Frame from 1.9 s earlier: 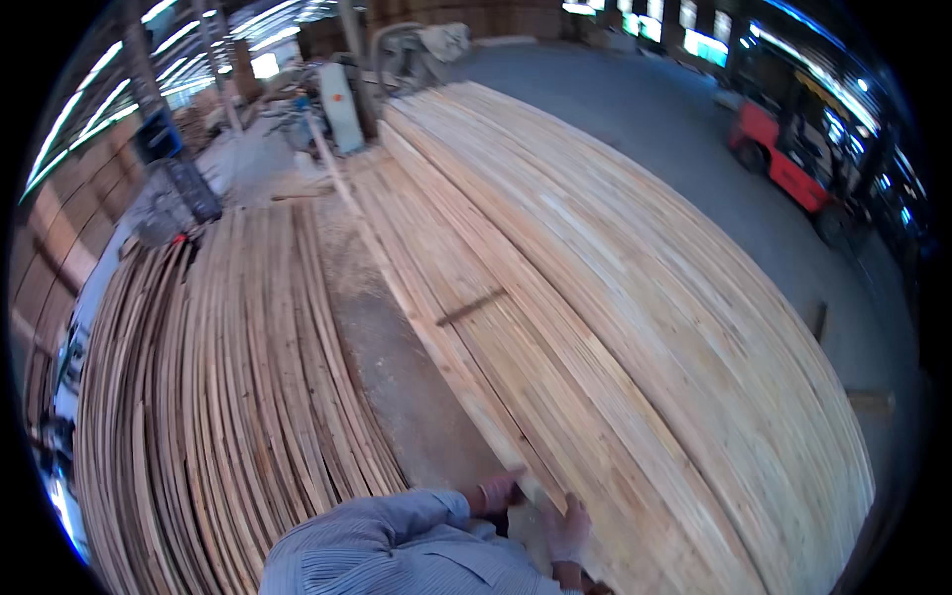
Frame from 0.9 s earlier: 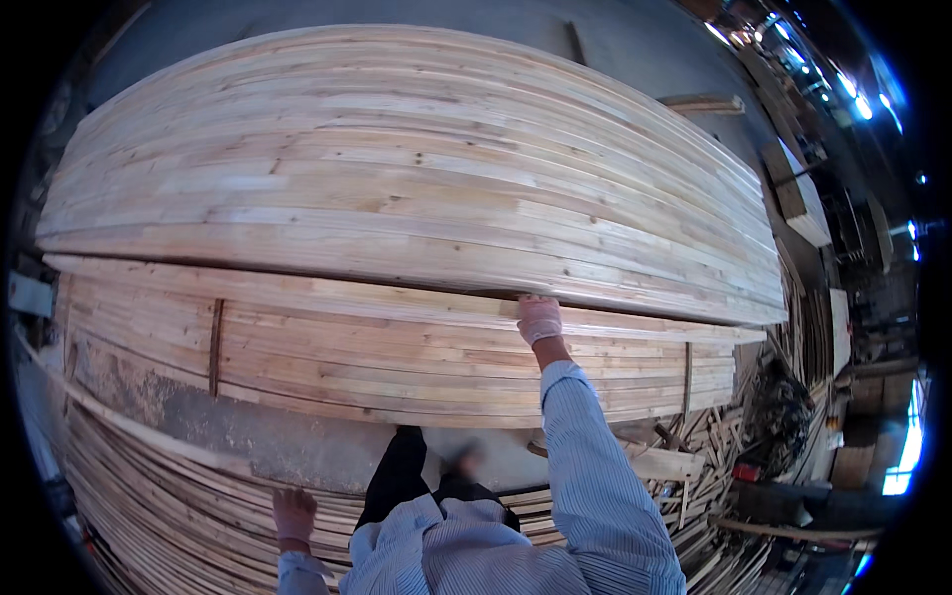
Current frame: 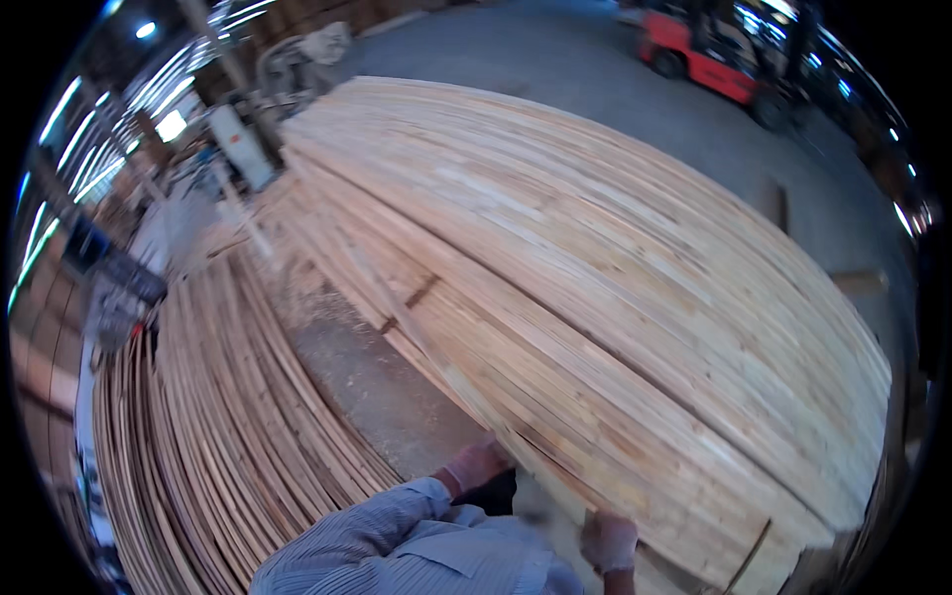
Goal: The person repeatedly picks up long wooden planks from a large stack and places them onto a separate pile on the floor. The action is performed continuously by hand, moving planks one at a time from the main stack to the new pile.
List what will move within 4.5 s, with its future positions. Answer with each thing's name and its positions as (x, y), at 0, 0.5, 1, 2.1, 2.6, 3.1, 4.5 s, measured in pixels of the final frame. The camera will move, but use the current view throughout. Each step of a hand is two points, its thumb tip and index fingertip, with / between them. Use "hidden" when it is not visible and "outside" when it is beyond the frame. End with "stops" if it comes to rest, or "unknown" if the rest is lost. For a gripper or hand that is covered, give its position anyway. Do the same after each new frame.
long pale wooden plank: (458, 384) (418, 372) (369, 387) (342, 371) (320, 371) (304, 362) (298, 359)
left hand: (495, 445)/(502, 445) (499, 444)/(509, 447) (452, 439)/(460, 442) (480, 457)/(487, 461) (471, 466)/(474, 475) (488, 468)/(491, 476) (496, 475)/(505, 482)
right hand: (592, 525)/(596, 520) outside (620, 574)/(631, 561) (537, 528)/(553, 515) (605, 557)/(620, 533) (583, 524)/(595, 499) (621, 541)/(629, 524)

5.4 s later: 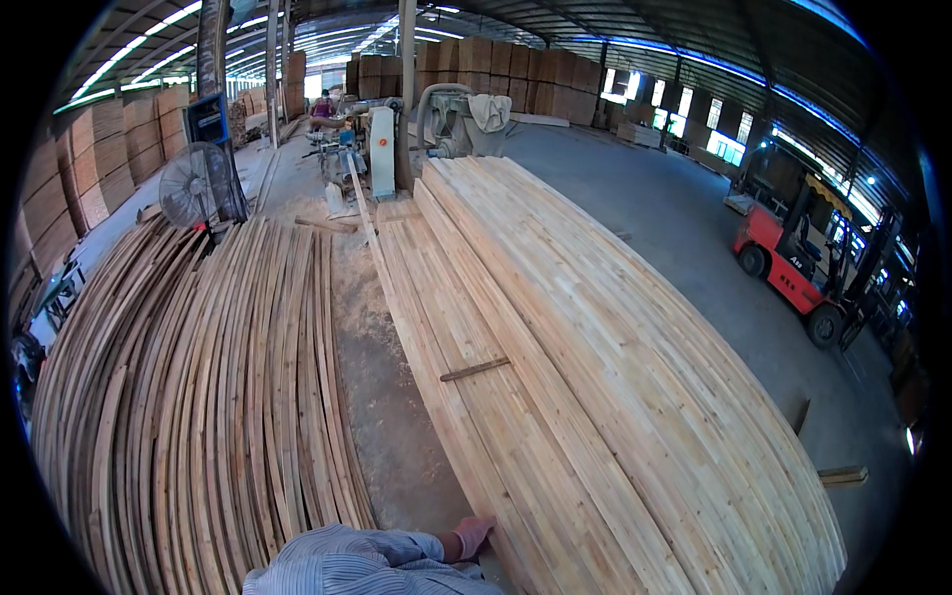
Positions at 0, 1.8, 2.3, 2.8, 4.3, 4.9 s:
long pale wooden plank: (408, 335) (416, 327) (411, 300) (423, 288) hidden hidden
long pale wooden plank: hidden (564, 423) (614, 498) (621, 514) (487, 450) (446, 427)
left hand: (496, 527)/(494, 529) (435, 409)/(441, 417) (373, 497)/(367, 492) (440, 458)/(442, 459) (509, 490)/(510, 496) (481, 484)/(488, 495)
right hand: outside outside (635, 520)/(652, 514) (632, 525)/(633, 527) outside outside

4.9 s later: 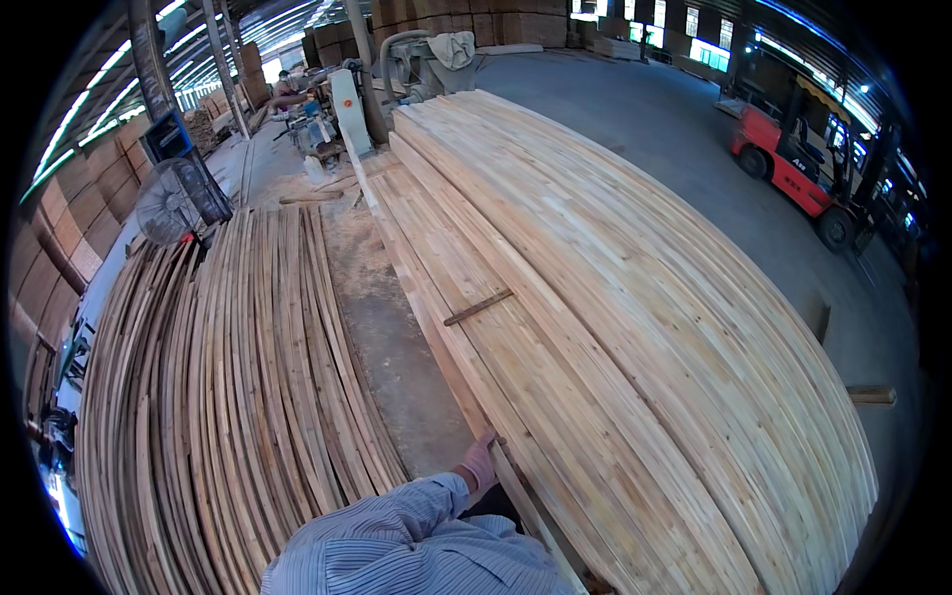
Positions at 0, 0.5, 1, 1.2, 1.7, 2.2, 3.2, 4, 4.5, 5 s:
long pale wooden plank: (451, 375) (419, 346) (421, 349) (420, 340) (416, 339) (412, 332) (412, 319) (432, 304) (425, 306) (431, 255)
long pale wooden plank: hidden hidden hidden hidden hidden hidden hidden hidden (609, 359) (641, 397)
left hand: (494, 429)/(503, 441) (466, 403)/(477, 410) (524, 494)/(533, 499) (516, 468)/(526, 471) (492, 443)/(497, 446) (499, 471)/(509, 476) (514, 466)/(528, 476) (499, 417)/(514, 430) (474, 416)/(483, 426) (436, 459)/(427, 456)
right hand: (584, 574)/(590, 573) outside (546, 541)/(554, 533) (548, 548)/(560, 541) outside outside (604, 567)/(603, 581) (586, 552)/(597, 556) (570, 506)/(580, 502) (664, 462)/(679, 452)

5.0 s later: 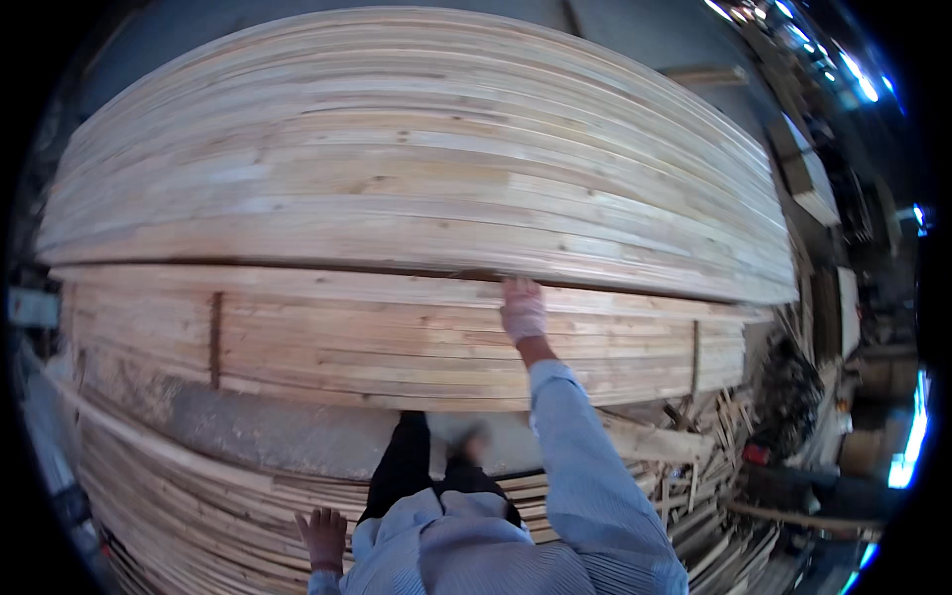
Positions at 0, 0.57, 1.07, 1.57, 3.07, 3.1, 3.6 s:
long pale wooden plank: (131, 431) (112, 437) hidden hidden hidden hidden hidden
long pale wooden plank: (409, 287) (479, 300) (487, 438) (374, 476) (228, 523) (228, 522) (213, 490)
left hand: (346, 520)/(340, 521) (309, 494)/(320, 502) (350, 447)/(373, 452) (325, 454)/(350, 459) (278, 496)/(303, 472) (275, 494)/(299, 470) (439, 477)/(445, 473)
right hand: (503, 300)/(508, 276) (503, 311)/(504, 307) (494, 438)/(496, 435) (575, 491)/(586, 464) (628, 463)/(634, 453) (625, 462)/(631, 452) (478, 484)/(485, 462)

